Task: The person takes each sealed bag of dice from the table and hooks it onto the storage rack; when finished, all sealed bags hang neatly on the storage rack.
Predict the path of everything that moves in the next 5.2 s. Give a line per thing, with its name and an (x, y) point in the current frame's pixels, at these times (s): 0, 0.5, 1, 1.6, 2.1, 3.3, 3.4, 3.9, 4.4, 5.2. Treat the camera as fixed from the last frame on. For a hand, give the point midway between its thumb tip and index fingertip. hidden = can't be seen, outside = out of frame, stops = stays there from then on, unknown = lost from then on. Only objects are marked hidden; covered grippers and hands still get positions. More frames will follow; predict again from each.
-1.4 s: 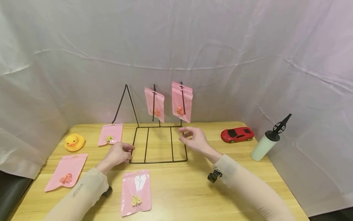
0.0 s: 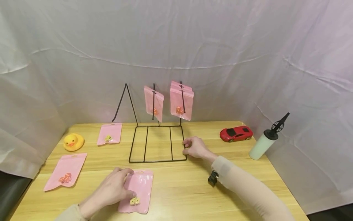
pink bag with yellow dice: (137, 192) (138, 193) (141, 194) (144, 191) (138, 188) (140, 165) (141, 164) (146, 159) (151, 151) (154, 139)
left hand: (136, 185) (136, 186) (135, 180) (141, 184) (134, 177) (135, 159) (136, 158) (138, 155) (140, 148) (142, 136)

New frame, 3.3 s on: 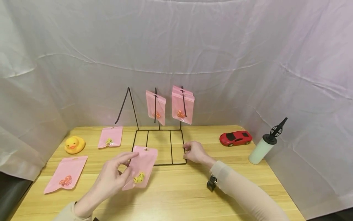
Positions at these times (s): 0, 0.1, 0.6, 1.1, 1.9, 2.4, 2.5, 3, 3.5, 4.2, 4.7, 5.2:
pink bag with yellow dice: (141, 168) (142, 166) (147, 162) (152, 154) (155, 141) (154, 138) (154, 137) (154, 134) (154, 129) (155, 123) (155, 121) (155, 118)
left hand: (136, 161) (137, 161) (139, 157) (142, 151) (144, 138) (143, 135) (144, 134) (144, 131) (144, 126) (147, 120) (147, 117) (147, 114)

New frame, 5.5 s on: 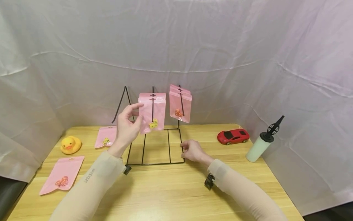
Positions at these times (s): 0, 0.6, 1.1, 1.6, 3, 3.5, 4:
left hand: (144, 111) (145, 109) (143, 115) (132, 136) (67, 172) (57, 171) unknown

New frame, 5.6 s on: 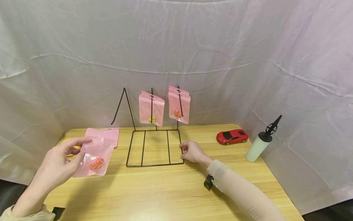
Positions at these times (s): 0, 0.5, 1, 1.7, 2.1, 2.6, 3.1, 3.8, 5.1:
pink bag with orange dice: (95, 154) (103, 151) (105, 150) (106, 142) (107, 143) (109, 140) (112, 136) (113, 132) (118, 120)
left hand: (89, 147) (95, 147) (95, 148) (94, 142) (95, 142) (98, 138) (101, 135) (103, 130) (109, 117)

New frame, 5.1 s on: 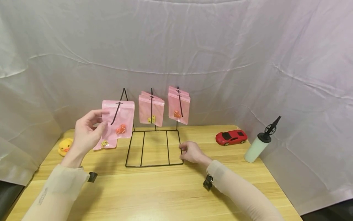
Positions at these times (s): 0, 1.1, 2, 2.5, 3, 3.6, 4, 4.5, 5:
pink bag with orange dice: (118, 120) (121, 112) (121, 110) stops
pink bag with yellow dice: (106, 144) (106, 144) (106, 144) (106, 144) (110, 138) (107, 139) (102, 138) (93, 136) (83, 140)
left hand: (109, 118) (113, 110) (108, 112) (110, 128) (111, 136) (103, 138) (96, 133) (88, 131) (77, 135)

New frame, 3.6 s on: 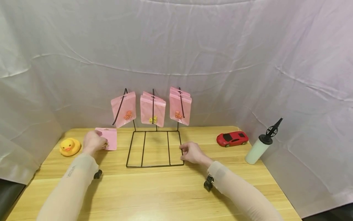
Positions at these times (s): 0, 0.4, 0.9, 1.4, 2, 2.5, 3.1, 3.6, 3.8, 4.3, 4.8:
pink bag with yellow dice: (108, 139) (104, 138) (95, 136) (85, 140) (85, 146) (84, 148) (95, 151) (106, 149) (109, 147) (112, 145) (113, 144)
left hand: (104, 138) (97, 133) (89, 131) (78, 135) (75, 141) (74, 143) (81, 146) (93, 144) (96, 142) (99, 140) (101, 139)

